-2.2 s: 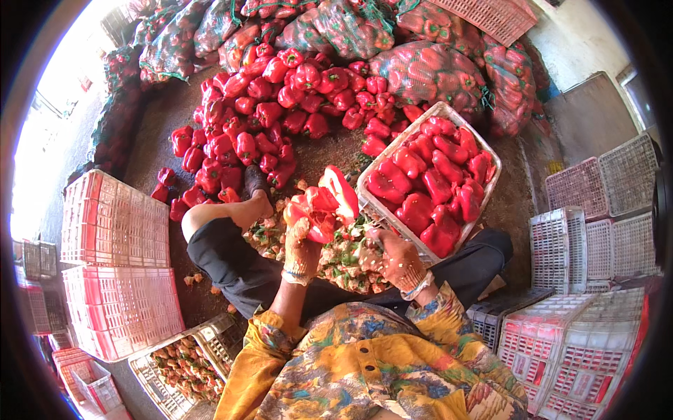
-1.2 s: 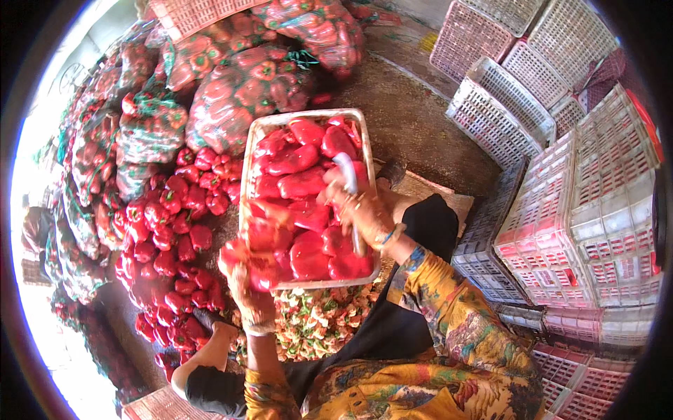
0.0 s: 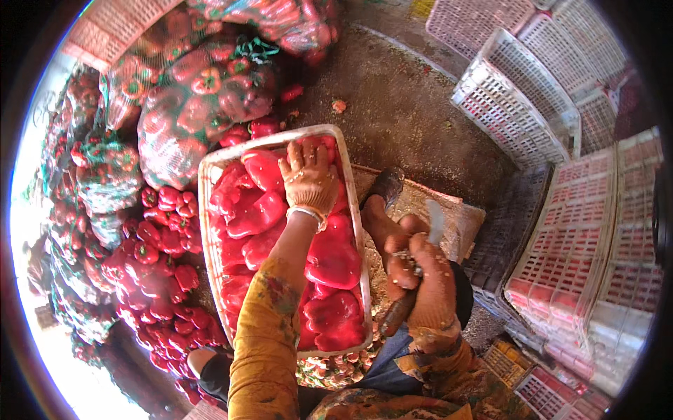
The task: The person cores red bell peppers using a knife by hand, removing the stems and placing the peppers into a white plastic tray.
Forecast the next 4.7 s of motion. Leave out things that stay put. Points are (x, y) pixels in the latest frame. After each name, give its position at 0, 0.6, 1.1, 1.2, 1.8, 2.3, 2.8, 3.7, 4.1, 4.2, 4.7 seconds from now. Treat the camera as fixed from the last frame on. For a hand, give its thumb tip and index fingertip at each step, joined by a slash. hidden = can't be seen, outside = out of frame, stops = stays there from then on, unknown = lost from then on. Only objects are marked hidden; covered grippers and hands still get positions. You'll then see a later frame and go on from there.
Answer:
curved knife: (423, 254) (355, 260) (252, 295) (252, 290) (259, 289) (237, 370) (255, 408) (256, 417) (257, 400) (259, 396) (270, 393)
red bell pepper: hidden hidden (180, 343) (180, 344) (188, 337) (233, 398) outside outside outside (266, 419) (278, 407)
left hand: (329, 169)/(319, 145) (236, 280)/(220, 257) (202, 344)/(200, 346) (194, 340)/(192, 347) (186, 335)/(190, 329) (216, 394)/(221, 370) outside/(208, 411) outside/(211, 402) (267, 417)/(254, 387) (266, 419)/(256, 384) (253, 394)/(268, 367)
right hand: (423, 236)/(406, 224) (361, 229)/(347, 230) (241, 296)/(248, 301) (247, 297)/(251, 295) (252, 294)/(253, 286) (247, 386)/(226, 365) (250, 416)/(240, 405) outside/(247, 417) (273, 418)/(251, 395) (276, 417)/(258, 392) (282, 412)/(273, 390)

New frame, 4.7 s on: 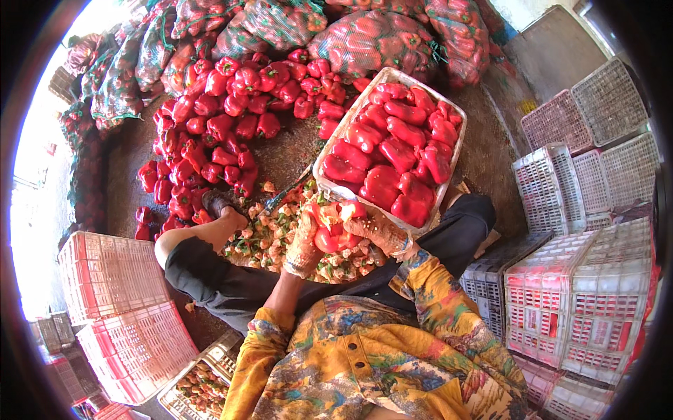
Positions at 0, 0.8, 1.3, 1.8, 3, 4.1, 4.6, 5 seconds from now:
curved knife: (349, 202) (344, 214) (355, 209) (389, 181) (414, 200) (359, 139) stops
red bell pepper: (336, 225) (327, 228) (327, 221) (310, 208) (396, 88) hidden hidden hidden
red bell pepper: hidden hidden hidden hidden hidden (244, 80) (253, 103) (296, 151)
left hand: (301, 212)/(330, 203) (342, 240)/(321, 205) (315, 221)/(325, 203) (276, 206)/(297, 192) (413, 104)/(409, 97) (263, 81)/(238, 84) (257, 109)/(246, 111) (281, 164)/(275, 167)
right hand: (346, 225)/(340, 210) (330, 221)/(324, 202) (344, 220)/(334, 217) (372, 193)/(374, 163) (400, 200)/(398, 196) (354, 140)/(358, 142) stops

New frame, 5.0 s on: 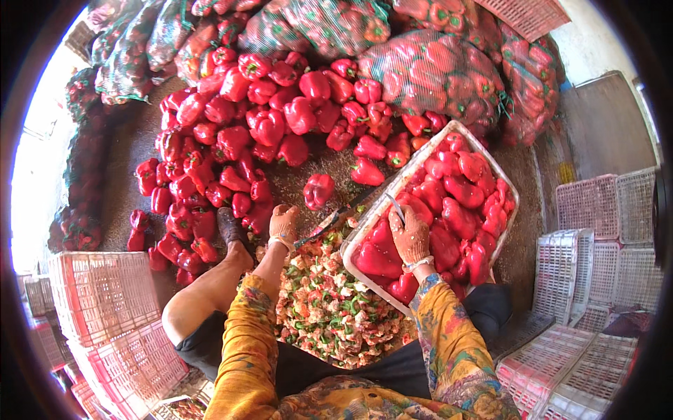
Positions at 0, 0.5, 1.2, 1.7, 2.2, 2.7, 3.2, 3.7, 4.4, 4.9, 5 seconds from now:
curved knife: (399, 212) (398, 224) hidden hidden (414, 325) (419, 320) (390, 327) (362, 343) (398, 306) (512, 286) (513, 287)
red bell pepper: (319, 191) (340, 204) (317, 255) (329, 324) (386, 338) (374, 332) (369, 340) (352, 338) (349, 314) (472, 179) (495, 182)
left hand: (299, 207)/(291, 203) (347, 217)/(321, 201) (336, 285)/(277, 231) (342, 358)/(276, 296) (387, 363)/(373, 312) (356, 351)/(359, 311) (374, 346)/(358, 317) (353, 356)/(358, 313) (333, 333)/(344, 301) (475, 215)/(473, 156) (483, 191)/(509, 164)
right hand: (390, 213)/(395, 211) (390, 223)/(395, 221) (380, 275)/(378, 265) (362, 347)/(367, 340) (378, 361)/(403, 324) (407, 338)/(405, 314) (371, 346)/(379, 301) (364, 353)/(368, 326) (374, 324)/(403, 286) (521, 273)/(520, 262) (519, 274)/(517, 262)

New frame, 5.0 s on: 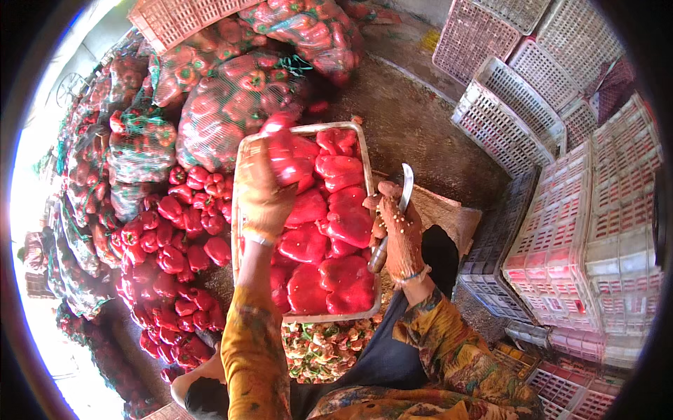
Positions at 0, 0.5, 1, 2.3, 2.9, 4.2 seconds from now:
curved knife: (395, 215) (385, 205) (321, 227) (370, 170) (390, 186) (389, 195)
red bell pepper: (282, 155) (300, 149) (279, 228) (335, 148) (371, 149) (310, 151)
left hand: (285, 171)/(263, 136) (315, 164)/(291, 136) (293, 264)/(279, 240) (247, 171)/(248, 145) (285, 141)/(265, 125) (342, 155)/(320, 135)
right hand: (385, 199)/(378, 189) (377, 184)/(370, 178) (301, 238)/(310, 201) (347, 176)/(356, 155) (369, 182)/(373, 175) (378, 169)/(372, 175)

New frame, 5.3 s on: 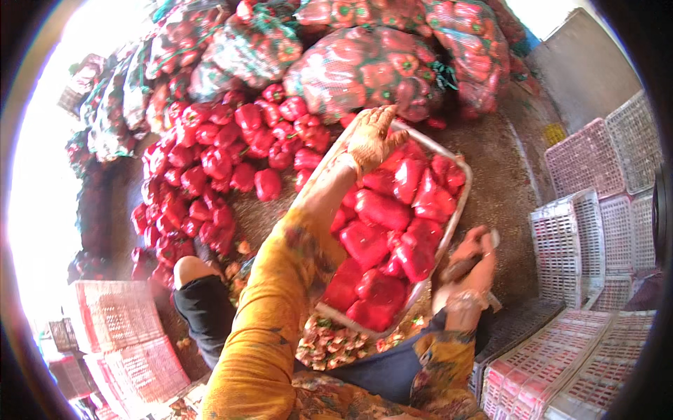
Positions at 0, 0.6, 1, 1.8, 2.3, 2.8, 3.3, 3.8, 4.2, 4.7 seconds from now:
curved knife: (473, 258) (355, 230) (356, 239) (233, 318) (261, 321) (303, 368) (252, 328) (270, 324) (296, 341) (334, 317)
red bell pepper: (268, 185) (268, 185) (268, 191) (199, 316) (201, 340) (242, 349) (235, 353) (232, 345) (227, 325) (272, 338)
left hand: (398, 136)/(390, 110) (269, 198)/(268, 201) (285, 189)/(273, 187) (226, 320)/(184, 280) (210, 340)/(183, 290) (231, 337)/(249, 305) (270, 343)/(236, 315) (246, 341)/(239, 308) (211, 318)/(221, 295) (243, 332)/(262, 305)
right hand: (487, 231)/(477, 230) (344, 236)/(342, 231) (348, 246)/(349, 243) (234, 334)/(241, 325) (247, 340)/(253, 311) (269, 361)/(268, 314) (237, 345)/(245, 314) (257, 327)/(255, 308) (294, 345)/(299, 328) (304, 328)/(308, 319)

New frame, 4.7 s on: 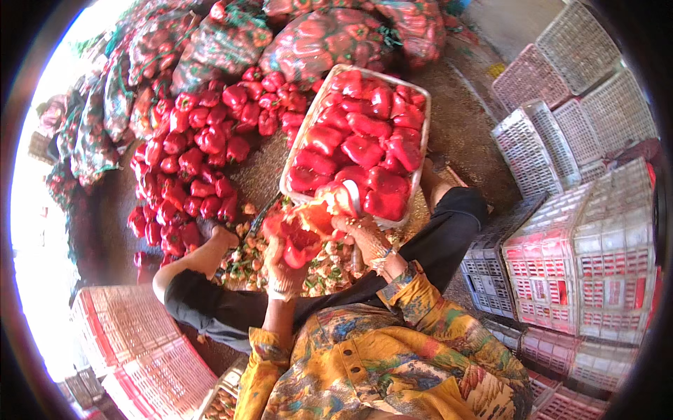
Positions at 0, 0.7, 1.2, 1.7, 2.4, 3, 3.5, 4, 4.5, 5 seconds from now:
curved knife: (354, 205) (365, 185) (380, 127) (376, 109) (383, 101) (389, 105) (342, 122) (341, 192) (321, 210) (321, 221)
red bell pepper: (307, 226) (296, 225) (333, 109) (330, 105) hidden hidden hidden hidden hidden hidden
red bell pepper: (210, 140) (210, 140) (210, 140) (210, 140) (210, 140) (213, 145) (249, 178) (306, 211) (292, 201) (295, 212)
left hand: (275, 238)/(286, 217) (296, 230)/(292, 214) (337, 126)/(329, 94) (341, 102)/(328, 89) (265, 126)/(259, 125) (216, 147)/(202, 151) (267, 186)/(226, 179) (294, 219)/(277, 180) (302, 210)/(265, 187) (302, 217)/(266, 204)
right hand: (331, 222)/(331, 219) (362, 200)/(366, 181) (391, 133)/(386, 108) (368, 102)/(368, 109) (374, 103)/(376, 106) (380, 107)/(381, 108) (325, 131)/(325, 144) (322, 213)/(321, 178) (318, 218)/(323, 217) (318, 234)/(321, 231)

